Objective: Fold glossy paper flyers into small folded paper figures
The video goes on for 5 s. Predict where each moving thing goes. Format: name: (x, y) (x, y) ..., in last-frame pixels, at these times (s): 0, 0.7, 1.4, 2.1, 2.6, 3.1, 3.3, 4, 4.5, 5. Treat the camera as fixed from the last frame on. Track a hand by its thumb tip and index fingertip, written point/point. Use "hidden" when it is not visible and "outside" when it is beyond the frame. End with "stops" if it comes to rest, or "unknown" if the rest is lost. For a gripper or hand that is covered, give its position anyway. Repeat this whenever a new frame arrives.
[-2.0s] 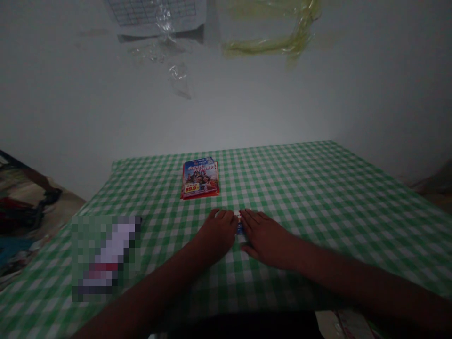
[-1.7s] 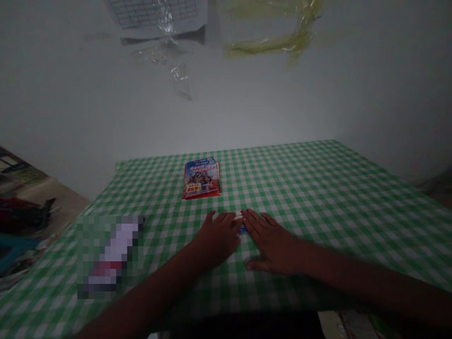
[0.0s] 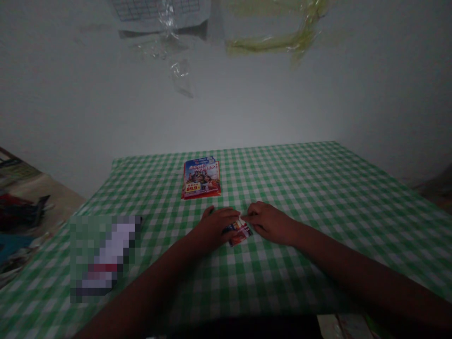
left hand: (235, 232)/(242, 220) (239, 233)/(243, 222) (244, 237)/(245, 224) (235, 246)/(245, 231) (239, 248)/(244, 234) (237, 235)/(240, 232) (237, 231)/(236, 233) (231, 227)/(233, 227) (229, 223)/(231, 225) (233, 223)/(233, 222)
right hand: (252, 224)/(242, 223) (259, 237)/(251, 234) (255, 240)/(247, 238) (254, 230)/(246, 233) (250, 248)/(243, 246) (247, 231)/(246, 235) (247, 237)/(246, 235) (248, 221)/(247, 222) (247, 217)/(249, 222) (245, 215)/(247, 220)

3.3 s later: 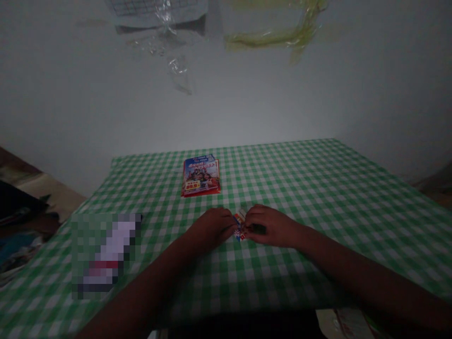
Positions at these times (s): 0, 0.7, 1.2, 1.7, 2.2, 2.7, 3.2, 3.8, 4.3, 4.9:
small folded colorful paper flyer: (240, 225) (241, 225) (239, 224) (240, 223) (236, 212) (236, 217) (236, 223) (237, 224) (240, 223) (241, 221)
left hand: (236, 229)/(236, 231) (231, 224)/(233, 224) (228, 220)/(230, 223) (233, 221)/(233, 220) (237, 228)/(236, 226) (226, 220)/(232, 217) stops
right hand: (246, 235)/(246, 232) (248, 219)/(247, 220) (247, 214)/(248, 219) (245, 213)/(246, 218) (241, 231)/(231, 212) (241, 235)/(230, 214) (243, 243)/(230, 222) (243, 249)/(230, 223) (246, 231)/(234, 213) (247, 229)/(236, 217)

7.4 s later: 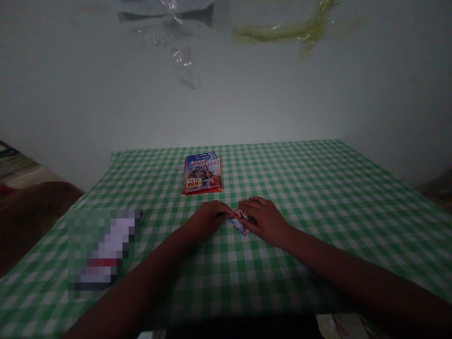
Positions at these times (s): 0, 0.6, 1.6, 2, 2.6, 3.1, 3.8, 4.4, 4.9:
small folded colorful paper flyer: (240, 222) (240, 222) (243, 222) (243, 221) (244, 223) (243, 221) (244, 222) (249, 226) (248, 227)
left hand: (227, 215)/(235, 217) (231, 219)/(234, 219) (236, 229)/(240, 221) (235, 229)/(239, 220) (236, 229)/(239, 221) (241, 234)/(238, 218) (240, 234)/(240, 219) (238, 235)/(248, 222) (240, 231)/(246, 223)
right hand: (240, 221)/(237, 209) (242, 219)/(236, 210) (243, 231)/(237, 208) (242, 232)/(237, 209) (246, 241)/(237, 210) (258, 231)/(241, 229) (253, 213)/(240, 212) (251, 213)/(245, 197) (247, 218)/(245, 198)

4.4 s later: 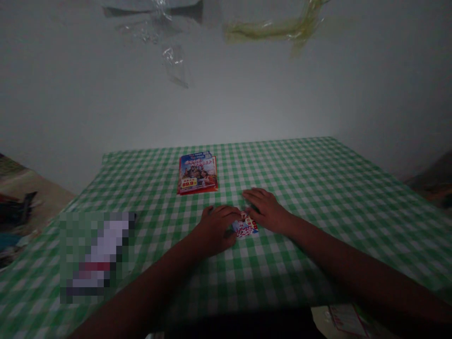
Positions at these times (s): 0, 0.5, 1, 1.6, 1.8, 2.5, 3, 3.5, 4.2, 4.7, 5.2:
small folded colorful paper flyer: (245, 224) (245, 225) (244, 225) (244, 223) (244, 224) (240, 210) (241, 220) (242, 211) (238, 212) (236, 210) (233, 213)
left hand: (234, 233)/(244, 221) (237, 230)/(242, 221) (233, 236)/(244, 222) (234, 234)/(244, 221) (235, 229)/(241, 218) (228, 221)/(238, 207) (238, 229)/(238, 217) (233, 217)/(236, 217) (228, 218)/(226, 218) (228, 215)/(225, 219) (233, 223)/(234, 222)
right hand: (247, 211)/(241, 196) (243, 216)/(241, 197) (248, 210)/(240, 197) (251, 211)/(245, 208) (247, 217)/(247, 213) (245, 232)/(234, 225) (255, 231)/(240, 217) (251, 216)/(251, 217) (248, 213)/(251, 219) (247, 209)/(248, 210) (242, 227)/(230, 211)

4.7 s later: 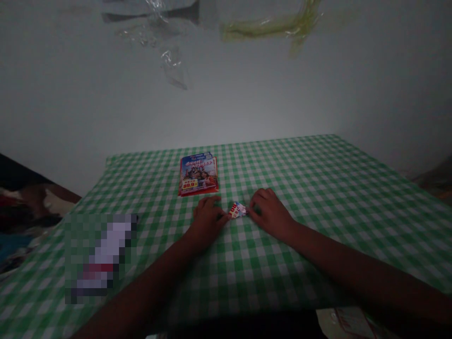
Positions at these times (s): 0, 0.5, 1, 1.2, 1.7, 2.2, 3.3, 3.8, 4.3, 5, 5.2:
left hand: (229, 216)/(226, 220) (234, 224)/(235, 223) (225, 218)/(229, 201) (226, 218)/(228, 201) (227, 217)/(230, 204) (233, 217)/(233, 217) (234, 219)/(234, 218) (236, 226)/(234, 218) (237, 226)/(235, 217) (239, 232)/(234, 216) (239, 231)/(234, 216)
right hand: (247, 209)/(249, 211) (242, 228)/(230, 212) (241, 236)/(230, 216) (241, 236)/(230, 216) (240, 236)/(230, 217) (242, 238)/(232, 218) (249, 241)/(235, 232) (251, 225)/(239, 213) (255, 209)/(247, 201) (257, 217)/(246, 206) (255, 224)/(240, 212)

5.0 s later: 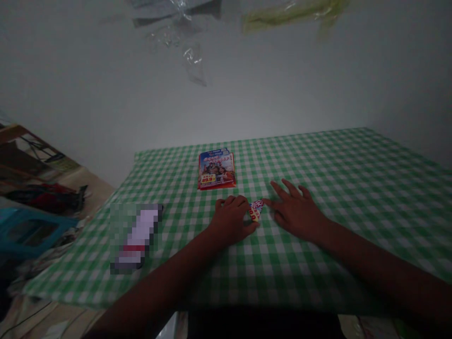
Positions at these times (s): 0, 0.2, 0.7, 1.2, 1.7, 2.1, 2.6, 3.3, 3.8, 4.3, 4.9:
left hand: (256, 226)/(250, 211) (255, 226)/(250, 211) (254, 224)/(250, 210) (254, 224)/(250, 210) (253, 224)/(250, 211) (255, 221)/(249, 211) (255, 210)/(256, 202) (260, 215)/(261, 202) (258, 217)/(261, 200) (250, 218)/(261, 207) (247, 223)/(264, 222)
right hand: (274, 213)/(262, 201) (272, 220)/(256, 207) (267, 220)/(257, 211) (270, 202)/(265, 196) (267, 209)/(261, 205) (270, 199)/(266, 195) (264, 209)/(258, 210) (260, 212)/(259, 204) (261, 210)/(257, 204) (265, 211)/(256, 207) (271, 224)/(255, 225)

